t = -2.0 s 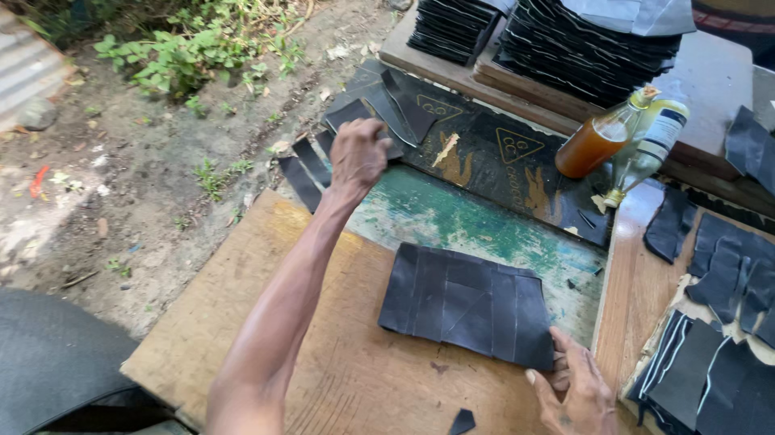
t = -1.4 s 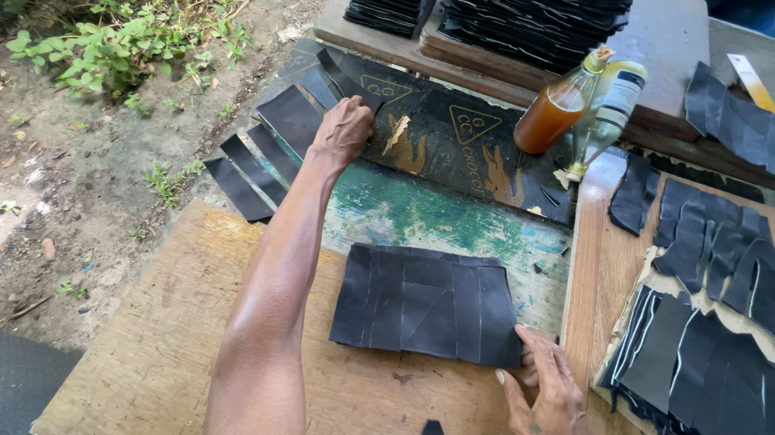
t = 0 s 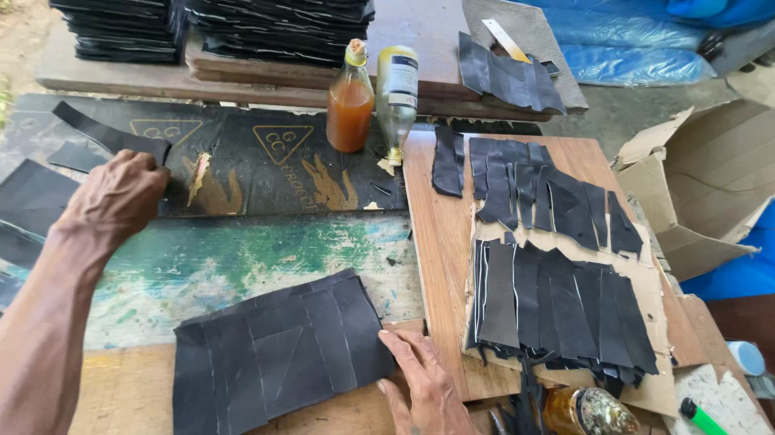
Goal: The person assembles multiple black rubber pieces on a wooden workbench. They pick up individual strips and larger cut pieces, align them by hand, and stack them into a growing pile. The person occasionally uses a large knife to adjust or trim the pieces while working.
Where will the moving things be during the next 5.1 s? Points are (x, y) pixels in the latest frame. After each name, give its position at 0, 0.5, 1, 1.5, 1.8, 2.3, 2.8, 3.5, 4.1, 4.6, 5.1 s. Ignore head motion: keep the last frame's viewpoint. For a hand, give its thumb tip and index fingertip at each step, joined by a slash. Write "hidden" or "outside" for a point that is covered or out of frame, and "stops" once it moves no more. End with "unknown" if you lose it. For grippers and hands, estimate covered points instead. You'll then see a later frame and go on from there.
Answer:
curved black rubber piece: (119, 138) (300, 212) outside outside outside outside outside outside outside outside outside
tapered black rubber strip: (77, 158) (186, 275) outside outside outside outside outside outside outside outside outside
left hand: (150, 178)/(148, 185) (199, 306)/(219, 286) outside outside outside outside outside outside outside outside outside
right hand: (389, 383)/(386, 333) outside/(384, 416) outside outside outside outside outside outside outside outside outside

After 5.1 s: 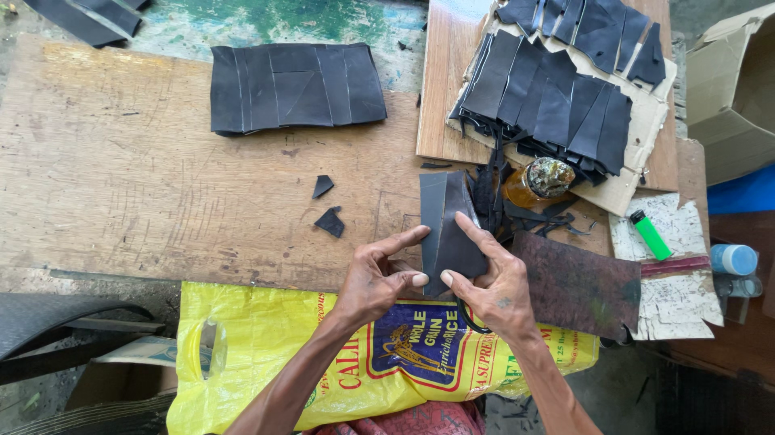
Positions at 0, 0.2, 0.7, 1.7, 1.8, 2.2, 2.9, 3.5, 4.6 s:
curved black rubber piece: (458, 243) (458, 244) (458, 244) (443, 247) (445, 246) (448, 236) (449, 233) (452, 231) (444, 236)
tapered black rubber strip: (432, 220) (431, 220) (429, 221) (417, 230) (417, 228) (410, 207) (416, 204) (423, 203) (423, 210)
left hand: (425, 280)/(424, 230) (424, 279)/(425, 228) (425, 282)/(424, 230) (403, 289)/(417, 224) (404, 280)/(417, 225) (419, 270)/(410, 212) (413, 255)/(415, 204) (418, 258)/(422, 211) (416, 250)/(422, 220)
right hand: (445, 274)/(458, 216) (446, 275)/(460, 219) (445, 275)/(462, 218) (435, 273)/(438, 227) (433, 278)/(434, 230) (437, 264)/(443, 218) (437, 260)/(441, 215) (439, 259)/(445, 207) (438, 255)/(443, 215)

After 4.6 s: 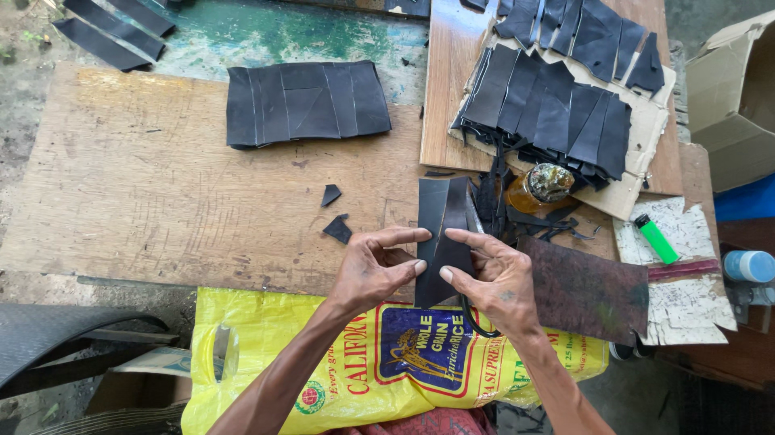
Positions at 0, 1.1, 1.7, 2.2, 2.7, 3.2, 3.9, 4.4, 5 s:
curved black rubber piece: (452, 251) (448, 264) (447, 276) (444, 283) (446, 287) stops
tapered black rubber strip: (430, 226) (424, 251) (426, 255) (423, 265) (423, 273) (423, 276) stops
left hand: (423, 266)/(429, 237) (426, 276)/(435, 235) (428, 266)/(431, 236) (427, 267)/(428, 235) (429, 262)/(429, 235) (428, 257)/(425, 236) (427, 260)/(424, 240) (420, 247)/(424, 236) (424, 246)/(426, 230)
right hand: (446, 271)/(450, 231) (444, 278)/(448, 239) (443, 267)/(447, 240) (443, 270)/(447, 242) (445, 270)/(449, 242) (446, 265)/(451, 238) (450, 257)/(455, 239) (454, 251)/(453, 231) (458, 245)/(463, 228)

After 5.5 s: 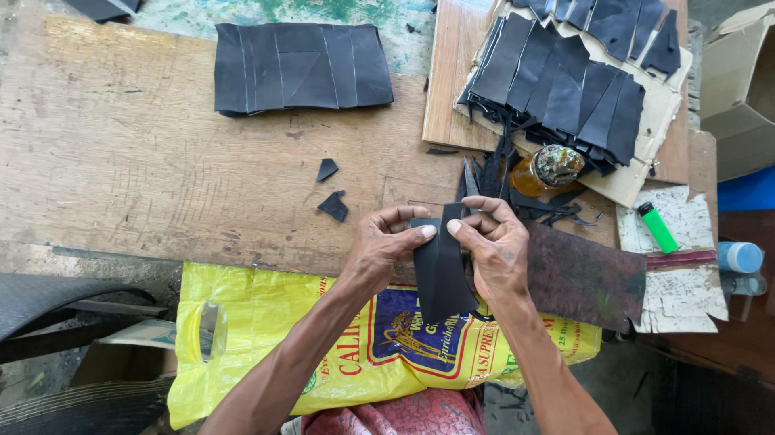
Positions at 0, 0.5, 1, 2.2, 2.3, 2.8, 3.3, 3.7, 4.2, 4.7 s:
curved black rubber piece: (449, 272) (447, 273) (443, 276) (428, 239) (421, 236) (437, 224) (475, 204) (455, 187) (452, 182) (415, 187)
tapered black rubber strip: (425, 259) (424, 263) (420, 266) (401, 228) (394, 226) (413, 204) (447, 188) (429, 172) (420, 159) (384, 169)
left hand: (429, 230)/(428, 213) (428, 236)/(426, 219) (430, 239)/(428, 223) (412, 239)/(405, 214) (410, 237)/(405, 221) (421, 218)/(415, 193) (464, 205)/(456, 181) (443, 192)/(438, 179) (443, 189)/(430, 160) (401, 177)/(397, 150)
right hand: (454, 224)/(467, 201) (450, 230)/(468, 205) (442, 234)/(461, 209) (426, 246)/(426, 250) (420, 242)/(422, 252) (422, 245)/(425, 238) (449, 235)/(445, 229) (443, 228)/(439, 215) (432, 231)/(426, 234) (405, 234)/(401, 221)

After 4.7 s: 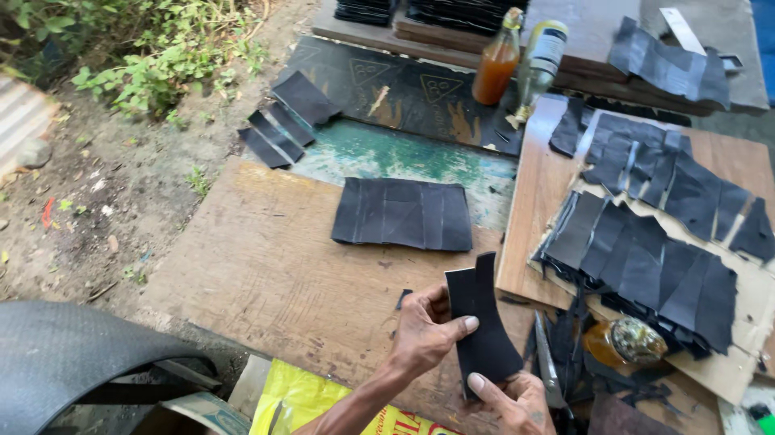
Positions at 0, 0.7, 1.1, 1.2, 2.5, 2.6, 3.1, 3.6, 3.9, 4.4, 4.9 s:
curved black rubber piece: (489, 332) (497, 326) (502, 321) (506, 312) (530, 338) (529, 338) (530, 339) (529, 339) (526, 347) stops
tapered black rubber strip: (461, 309) (476, 317) (480, 311) (483, 302) (508, 314) (507, 316) (510, 316) (509, 315) (508, 322) stops
rectangular black rubber panel: (306, 98) (298, 104) (299, 109) (295, 105) (455, 320) (455, 321) (457, 325) stops
left hand: (476, 322)/(475, 296) (284, 111)/(288, 109) (297, 111)/(301, 114) (297, 105)/(300, 110) (465, 377)/(445, 318) (466, 378)/(444, 319) (470, 384)/(449, 324) (471, 383)/(450, 325) (470, 370)/(449, 326) stops
right hand: (475, 377)/(472, 361) (482, 337)/(488, 335) (485, 331)/(492, 332) (487, 333)/(494, 335) (497, 374)/(503, 356) (497, 376)/(502, 358) (496, 378)/(502, 362) (494, 377)/(502, 364) (490, 380)/(500, 361) stops

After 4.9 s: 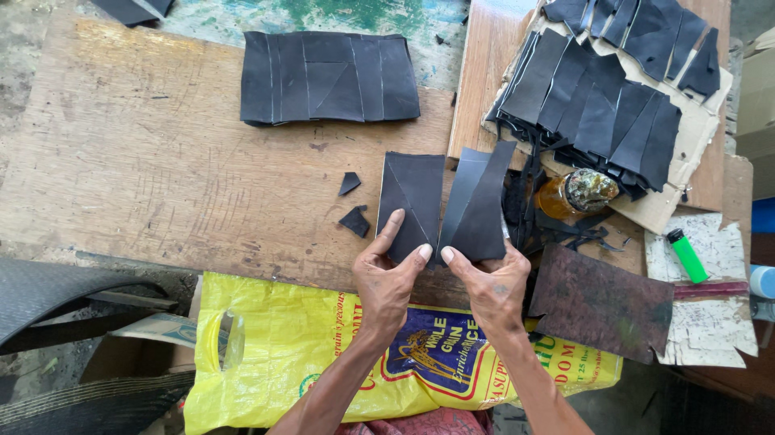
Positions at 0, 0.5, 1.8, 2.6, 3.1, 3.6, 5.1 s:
curved black rubber piece: (483, 214) (482, 214) (484, 218) (494, 233) (501, 227) (500, 227) (494, 215)
tapered black rubber strip: (464, 193) (460, 191) (463, 196) (477, 208) (482, 205) (481, 204) (465, 211)
rectangular black rubber panel: (411, 208) (414, 210) (412, 209) (426, 209) (424, 212) (422, 211) (406, 257)
left hand: (429, 249)/(404, 209) (432, 254)/(405, 209) (431, 248)/(401, 210) (442, 257)/(417, 212) (437, 251)/(414, 214) (436, 251)/(413, 214) (420, 248)/(439, 138)
right hand: (447, 252)/(459, 226) (448, 253)/(459, 222) (446, 254)/(463, 222) (465, 246)/(474, 217) (460, 249)/(470, 221) (455, 248)/(466, 223) (457, 256)/(464, 234)

